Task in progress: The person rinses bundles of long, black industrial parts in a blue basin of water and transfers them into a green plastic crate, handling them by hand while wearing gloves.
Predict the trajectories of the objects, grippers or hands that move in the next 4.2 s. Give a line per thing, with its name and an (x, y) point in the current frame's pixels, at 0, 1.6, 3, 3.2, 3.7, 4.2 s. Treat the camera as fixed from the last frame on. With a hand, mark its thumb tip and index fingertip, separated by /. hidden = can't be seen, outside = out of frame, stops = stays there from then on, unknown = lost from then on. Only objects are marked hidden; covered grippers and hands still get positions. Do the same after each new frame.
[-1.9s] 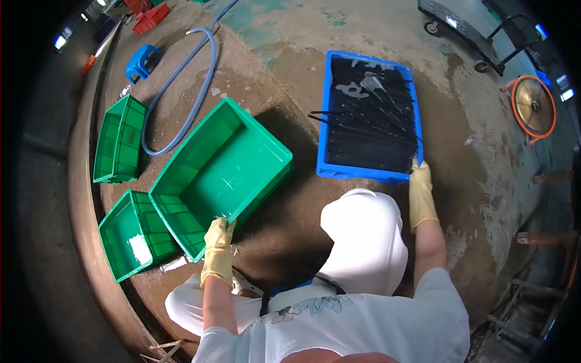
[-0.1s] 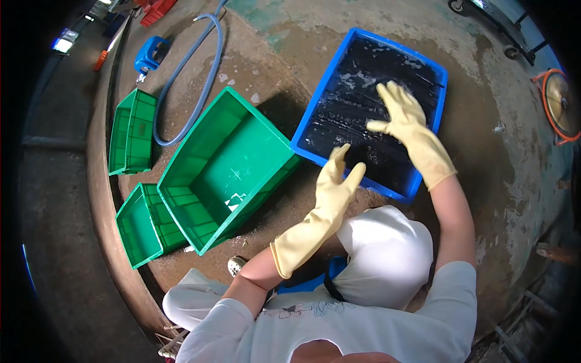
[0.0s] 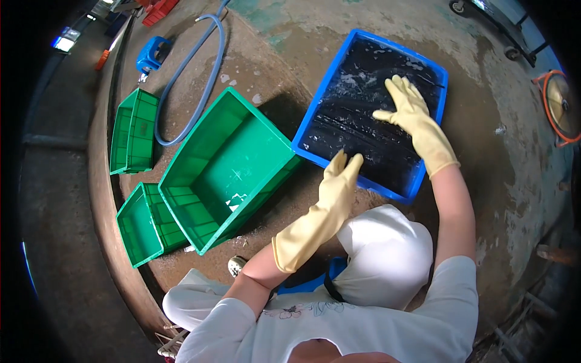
blue plastic basin: (372, 112) (360, 109) (376, 127) (382, 126) stops
bundle of long black rods: hidden hidden hidden hidden (374, 126) (354, 123)
left hand: (352, 167)/(346, 154) (367, 158)/(375, 151) (321, 115)/(308, 113) (336, 127)/(316, 110) (368, 131)/(347, 128) (357, 133)/(358, 133)
right hand: (380, 116)/(387, 83) (455, 136)/(468, 125) (430, 161)/(424, 167) (452, 166)/(450, 178) (388, 110)/(421, 118) (348, 125)/(362, 127)

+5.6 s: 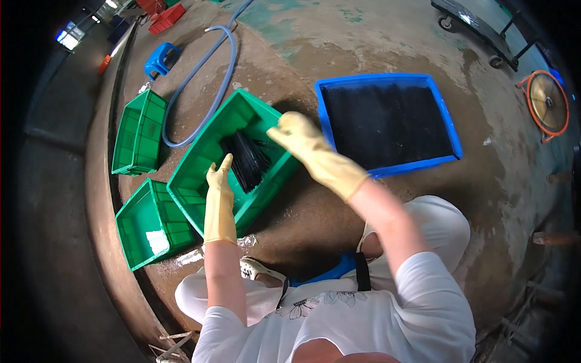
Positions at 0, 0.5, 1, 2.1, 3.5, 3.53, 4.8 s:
bundle of long black rods: hidden hidden (369, 127) (349, 127) (355, 129) (355, 129) (359, 127)
left hand: (232, 157)/(224, 164) (352, 146)/(340, 134) (359, 137)/(355, 142) (357, 136)/(344, 139) (354, 134)/(360, 136) (350, 135)/(357, 137) (356, 143)/(366, 138)
right hand: (275, 134)/(285, 123) (427, 141)/(431, 140) (376, 124)/(416, 120) (356, 129)/(388, 111) (364, 136)/(379, 141) (366, 141)/(381, 147) (403, 137)/(414, 136)

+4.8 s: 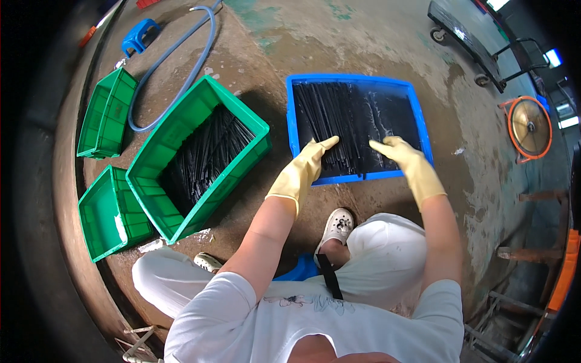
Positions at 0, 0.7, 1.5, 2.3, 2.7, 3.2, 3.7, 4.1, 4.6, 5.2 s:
large green plastic crate: (199, 158) (199, 158) (199, 158) (195, 157) (212, 168) stops
bundle of long black rods: (330, 128) (323, 127) (292, 171) hidden hidden hidden hidden hidden hidden hidden
left hand: (325, 145)/(336, 140) (318, 138)/(329, 142) (302, 204)/(301, 188) (193, 196)/(195, 207) (202, 206)/(200, 214) (334, 162)/(316, 145) (334, 155)/(331, 148) (336, 150)/(318, 146) (308, 156)/(320, 150) (332, 145)/(332, 150)
right hand: (375, 144)/(386, 144) (340, 134)/(338, 133) (292, 197)/(292, 177) (225, 171)/(243, 168) (249, 192)/(262, 192) (359, 135)/(385, 138) (340, 133)/(353, 137) (358, 138)/(367, 140) (340, 131)/(354, 135) (338, 135)/(328, 132)

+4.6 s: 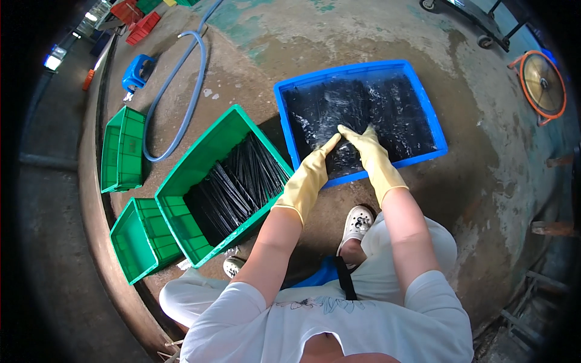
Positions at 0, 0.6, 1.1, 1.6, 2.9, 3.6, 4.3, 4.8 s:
bundle of long black rods: (341, 127) (333, 133) (321, 174) (235, 171) hidden hidden hidden hidden
left hand: (319, 157)/(330, 148) (334, 143)/(338, 148) (317, 217)/(321, 204) (241, 189)/(223, 191) (378, 137)/(378, 139) (364, 133)/(357, 141) (349, 134)/(358, 131) (368, 136)/(380, 133)
right hand: (344, 126)/(362, 127) (338, 133)/(328, 131) (317, 200)/(314, 194) (250, 176)/(267, 151) (388, 135)/(380, 134) (381, 126)/(408, 107) (400, 113)/(414, 104) (398, 118)/(402, 122)

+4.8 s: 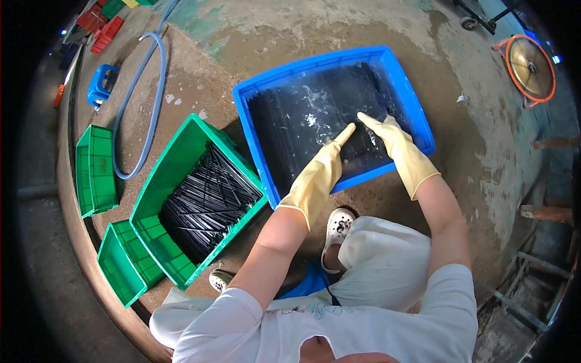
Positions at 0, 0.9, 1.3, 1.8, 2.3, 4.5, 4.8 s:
bundle of long black rods: (356, 118) (348, 154) (315, 201) (218, 208) hidden hidden hidden
left hand: (342, 134)/(354, 128) (346, 193)/(353, 173) (318, 243)/(324, 221) (234, 231)/(230, 213) (259, 179)/(240, 164) (310, 144)/(314, 144) (302, 144)/(317, 139)
right hand: (375, 111)/(379, 114) (359, 157)/(344, 156) (320, 222)/(314, 210) (265, 225)/(229, 219) (321, 123)/(334, 122) (317, 136)/(344, 130) (316, 136)/(310, 134)

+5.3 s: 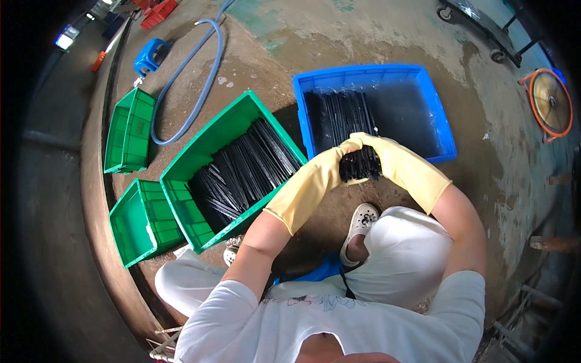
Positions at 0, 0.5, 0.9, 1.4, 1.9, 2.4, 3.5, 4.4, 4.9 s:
bundle of long black rods: (352, 135) (344, 167) (285, 162) (270, 152) hidden hidden hidden hidden hidden
left hand: (357, 144)/(361, 149) (346, 207)/(350, 194) (293, 200)/(296, 185) (257, 195)/(245, 198) (256, 199)/(254, 205) (256, 197)/(255, 205) stops
right hand: (356, 134)/(349, 142) (342, 199)/(343, 187) (283, 193)/(285, 177) (279, 158)/(289, 152) (255, 154)/(260, 157) (271, 156)/(267, 160) (278, 179)/(287, 181) (250, 188)/(250, 181) (256, 179)/(259, 179)

